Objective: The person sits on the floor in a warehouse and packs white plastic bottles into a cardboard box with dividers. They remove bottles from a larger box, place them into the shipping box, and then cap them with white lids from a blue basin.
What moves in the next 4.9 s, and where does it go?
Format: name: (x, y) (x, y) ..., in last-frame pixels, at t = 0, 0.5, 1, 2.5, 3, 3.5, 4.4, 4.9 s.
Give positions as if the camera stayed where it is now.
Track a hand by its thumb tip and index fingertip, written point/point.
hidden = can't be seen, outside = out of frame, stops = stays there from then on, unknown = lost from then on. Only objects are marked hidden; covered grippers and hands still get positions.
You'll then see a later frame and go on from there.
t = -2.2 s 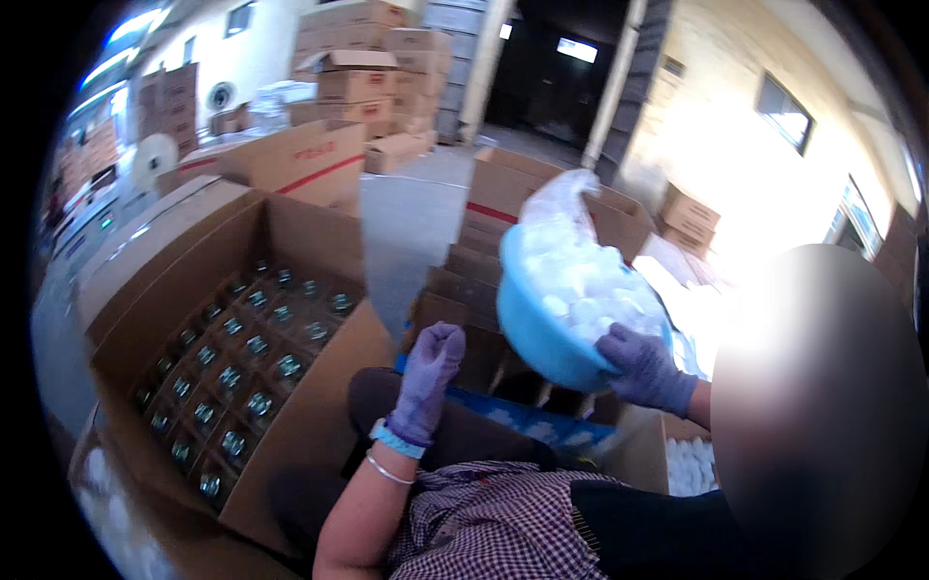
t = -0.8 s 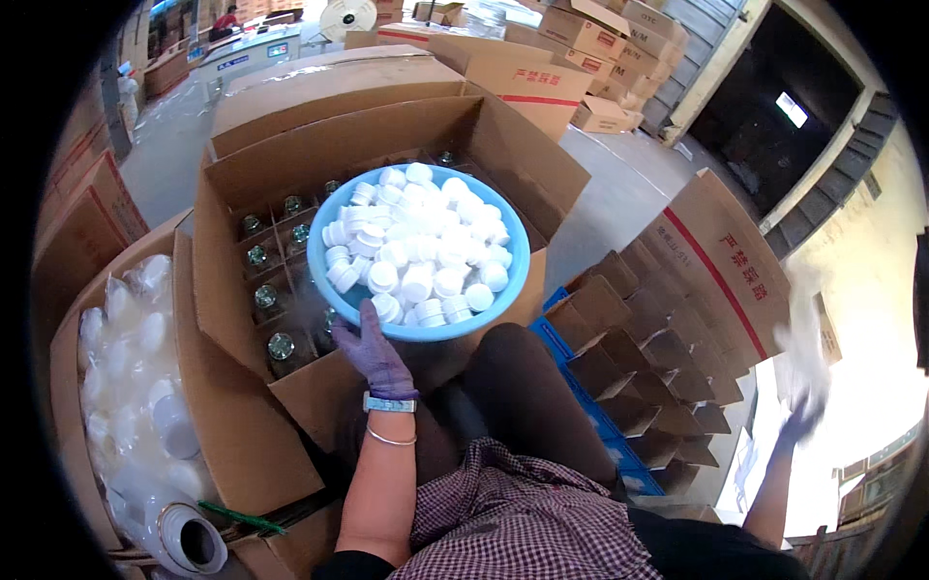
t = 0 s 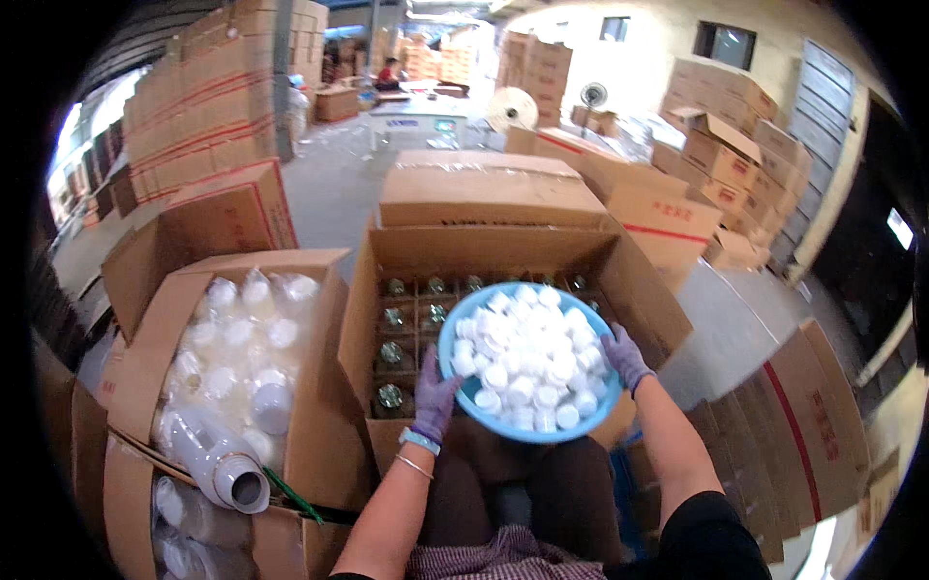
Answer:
blue plastic basin of white caps: (528, 362) (541, 360) (546, 397) (503, 170) (510, 182) stops
white plastic cap: hidden hidden hidden (449, 335) (438, 337) (440, 396) stops
white plastic cap: hidden hidden hidden (469, 334) (472, 329) (482, 396) (492, 388) (492, 388)
white plastic cap: hidden hidden hidden (474, 376) (474, 376) (474, 376) (476, 378) (381, 401)
left hand: (466, 376)/(443, 344) (432, 341)/(423, 322) (434, 375)/(430, 363) (430, 378)/(412, 353) (441, 346)/(432, 330) (439, 416)/(428, 387) (472, 389)/(468, 371) (373, 413)/(369, 388)
right hand: (612, 337)/(619, 323) (609, 322)/(594, 312) (612, 352)/(597, 340) (513, 178)/(514, 189) (468, 343)/(468, 324) (472, 418)/(486, 389) (525, 396)/(530, 376) (502, 389)/(513, 374)

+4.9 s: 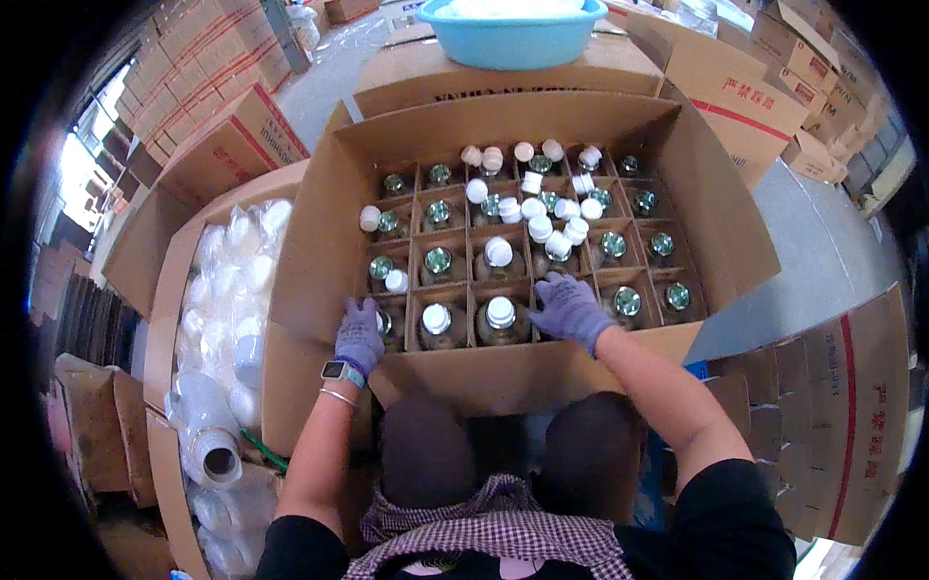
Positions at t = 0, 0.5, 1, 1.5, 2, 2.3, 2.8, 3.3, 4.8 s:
white plastic cap: (396, 280) (396, 280) (395, 279) (394, 278) (390, 273) (388, 270) (384, 269) stops
white plastic cap: hidden hidden (534, 228) (449, 253) (441, 257) stops
white plastic cap: (370, 217) (370, 217) (370, 217) (370, 217) (370, 217) (370, 217) (370, 217) hidden (391, 227)
white plastic cap: (476, 190) (476, 190) (476, 190) (476, 190) (476, 190) (474, 189) (483, 198) (491, 206) (491, 206)
left hand: (374, 333)/(369, 305) (386, 344)/(374, 296) (408, 286)/(396, 260) (390, 292)/(387, 255) (385, 269)/(373, 247) (382, 285)/(376, 256) (388, 280)/(378, 256) (377, 218)/(377, 212) (400, 244)/(386, 208)
right hand: (521, 304)/(539, 283) (464, 261)/(486, 240) (533, 237)/(540, 216) (448, 262)/(450, 240) (415, 274)/(425, 253) (478, 196)/(481, 175) (474, 199)/(481, 188) (482, 225)/(488, 193) (492, 165)/(492, 152)

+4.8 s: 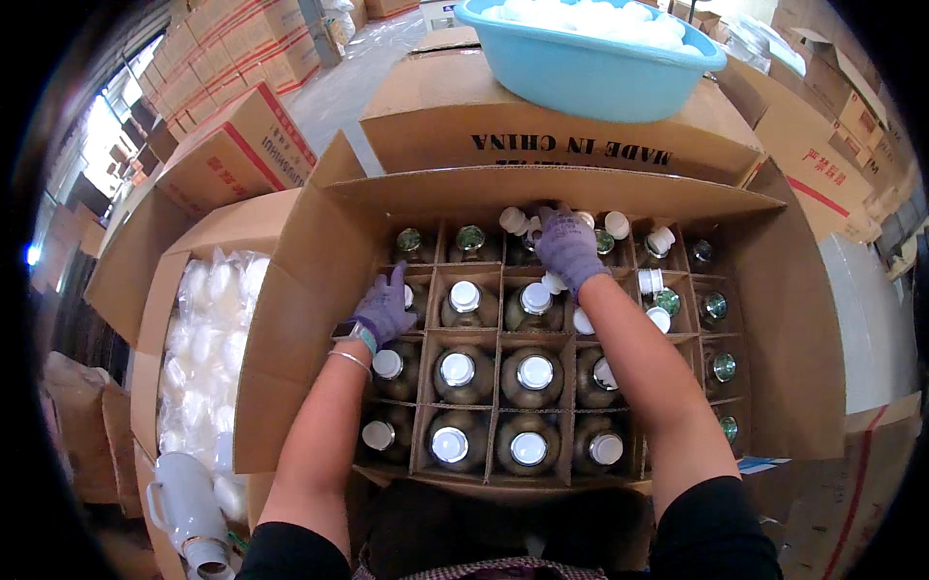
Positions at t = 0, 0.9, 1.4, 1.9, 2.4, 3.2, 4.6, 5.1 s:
left hand: (415, 316)/(401, 267) (461, 231)/(441, 216) (432, 242)/(412, 211) (433, 252)/(413, 215) (428, 252)/(408, 216) (426, 252)/(408, 223) (416, 252)/(398, 220) (426, 247)/(408, 220)
right hand: (538, 233)/(539, 214) (551, 251)/(546, 241) (510, 230)/(515, 202) (442, 247)/(464, 217) (613, 228)/(627, 225) (583, 241)/(600, 219) (681, 234)/(693, 229) (643, 240)/(661, 226)

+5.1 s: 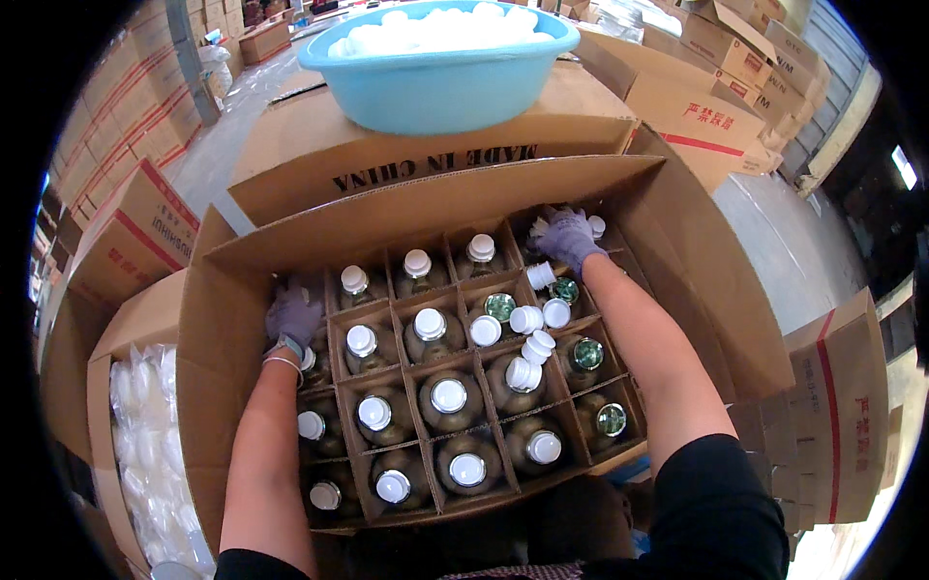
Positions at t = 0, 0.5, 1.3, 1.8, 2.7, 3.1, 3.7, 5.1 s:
right hand: (529, 235)/(545, 216) (508, 236)/(535, 210) (555, 283)/(573, 258) (528, 295)/(562, 272) (602, 267)/(621, 254) (583, 269)/(598, 254) (520, 327)/(509, 294) (566, 379)/(582, 335)

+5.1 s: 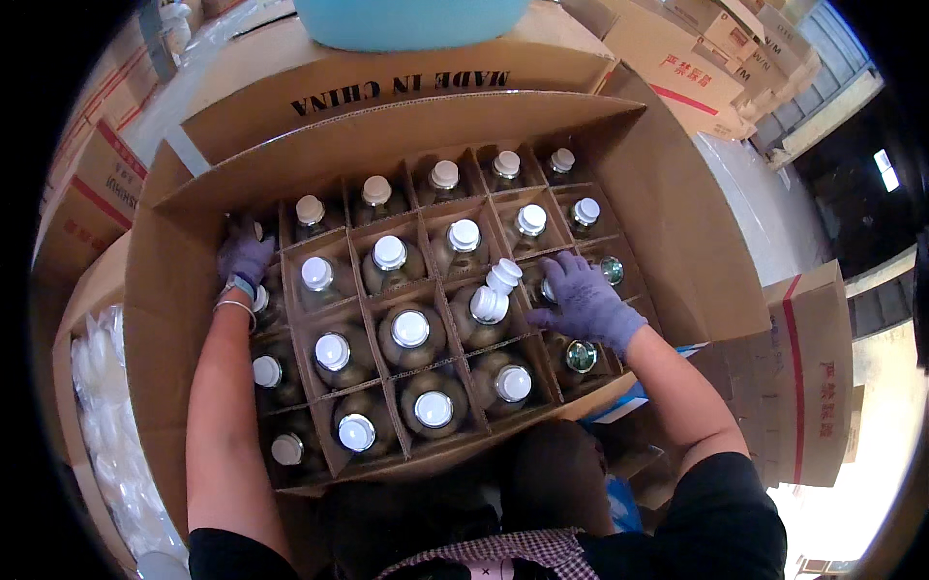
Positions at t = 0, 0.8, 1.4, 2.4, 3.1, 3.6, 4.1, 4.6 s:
left hand: (270, 235)/(249, 210) (268, 237)/(249, 208) (267, 233)/(247, 205) (280, 244)/(254, 208) (278, 232)/(257, 201) (273, 224)/(256, 196) (312, 305)/(284, 275) (446, 517)/(423, 485)
right hand: (534, 312)/(550, 268) (591, 274)/(609, 255) (465, 316)/(472, 288) outside outside (597, 366)/(600, 336) (560, 363)/(555, 344) (605, 294)/(608, 279)

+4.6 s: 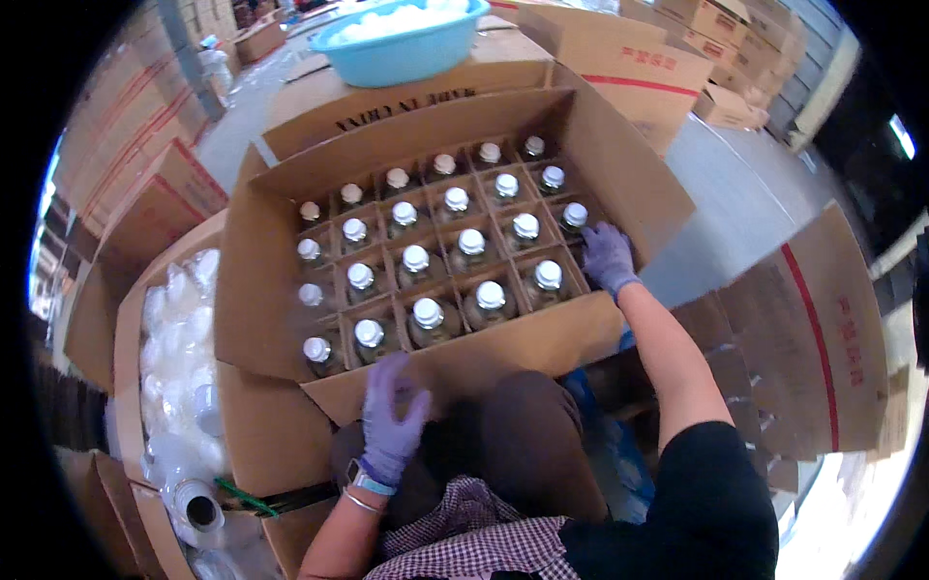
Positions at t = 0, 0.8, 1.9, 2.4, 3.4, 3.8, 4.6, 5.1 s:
white thermos jug shell: (186, 478) (186, 478) (385, 528) (416, 474) (500, 380) (555, 357) (574, 340) (557, 434)
round white thermos base: hidden hidden hidden hidden hidden (496, 357) (370, 288) (370, 288)
glass flask liner: (322, 357) (322, 357) (322, 357) (322, 357) (322, 357) (322, 357) (319, 355) (334, 579)
white plastic cap: (316, 348) (316, 348) (316, 348) (316, 348) (316, 348) (316, 348) (313, 348) (312, 561)
left hand: (423, 396)/(405, 360) (319, 529)/(275, 505) outside (370, 545)/(329, 489) (356, 366)/(397, 327) (513, 436)/(496, 287) (326, 352)/(303, 336) (357, 538)/(297, 490)
right hand: (584, 245)/(587, 233) (577, 216)/(592, 194) (520, 513)/(445, 494) (500, 473)/(480, 467) (589, 449)/(621, 406) (604, 384)/(616, 352) (646, 375)/(662, 336) (695, 383)/(677, 342)

